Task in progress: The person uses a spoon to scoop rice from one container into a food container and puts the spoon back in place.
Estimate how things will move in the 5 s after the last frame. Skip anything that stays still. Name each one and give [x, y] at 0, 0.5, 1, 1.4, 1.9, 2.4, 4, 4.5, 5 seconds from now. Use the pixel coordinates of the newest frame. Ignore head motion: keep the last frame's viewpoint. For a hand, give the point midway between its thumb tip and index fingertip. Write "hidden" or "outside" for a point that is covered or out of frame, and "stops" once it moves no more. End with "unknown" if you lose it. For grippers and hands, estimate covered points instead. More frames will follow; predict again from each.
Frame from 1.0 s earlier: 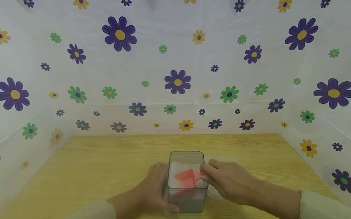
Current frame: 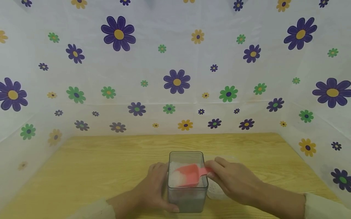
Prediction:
pink plastic scoop: [191, 175] [195, 167] [208, 159] [224, 156] [239, 165] [247, 173] [218, 154] [199, 161] [194, 161]
right hand: [198, 168] [204, 163] [217, 156] [232, 155] [246, 162] [251, 167] [225, 154] [204, 157] [198, 154]

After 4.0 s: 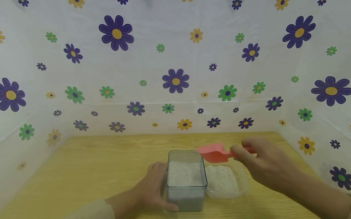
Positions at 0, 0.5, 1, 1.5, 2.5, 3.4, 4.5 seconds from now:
pink plastic scoop: [217, 153] [198, 160] [193, 160] [193, 163] [192, 167] [192, 167] [189, 169]
right hand: [224, 153] [203, 156] [197, 154] [195, 153] [198, 158] stops

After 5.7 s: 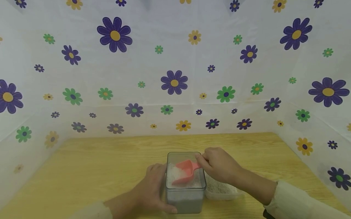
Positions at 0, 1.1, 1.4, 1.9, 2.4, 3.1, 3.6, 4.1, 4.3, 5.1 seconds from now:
pink plastic scoop: [186, 171] [189, 175] [190, 171] [192, 167] [204, 154] [232, 156] [234, 168] [238, 169] [238, 170] [239, 161]
right hand: [196, 160] [199, 169] [198, 168] [204, 165] [214, 155] [237, 157] [238, 166] [242, 168] [242, 168] [244, 165]

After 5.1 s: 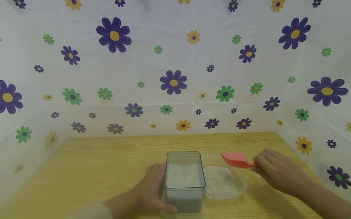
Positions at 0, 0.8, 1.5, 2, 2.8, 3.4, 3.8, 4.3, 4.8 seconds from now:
pink plastic scoop: [239, 161] [215, 154] [189, 164] [181, 164] [187, 171] [189, 172] [190, 174] [189, 177] [187, 178]
right hand: [243, 164] [222, 159] [192, 163] [183, 156] [187, 158] [190, 157] [190, 157] [187, 162] [186, 163]

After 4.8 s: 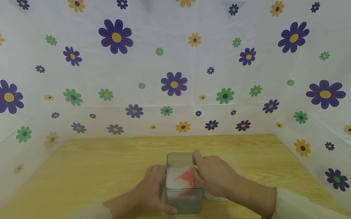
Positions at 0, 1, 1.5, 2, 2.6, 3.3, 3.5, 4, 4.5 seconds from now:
pink plastic scoop: [188, 179] [192, 174] [192, 173] [199, 164] [220, 161] [229, 176] [228, 179] [236, 181] [220, 153]
right hand: [186, 164] [199, 166] [197, 165] [206, 160] [228, 158] [234, 170] [233, 172] [236, 171] [229, 151]

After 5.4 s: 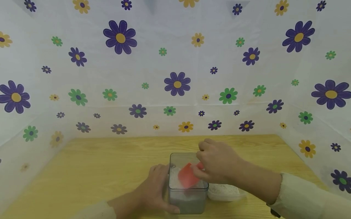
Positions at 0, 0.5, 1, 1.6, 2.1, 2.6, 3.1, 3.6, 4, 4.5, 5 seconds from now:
pink plastic scoop: [189, 175] [186, 179] [187, 178] [186, 178] [187, 176] [188, 173] [190, 173] [196, 168] [204, 163] [222, 159] [242, 167]
right hand: [194, 164] [191, 170] [187, 174] [187, 175] [189, 173] [191, 169] [194, 167] [200, 163] [208, 159] [226, 157] [242, 164]

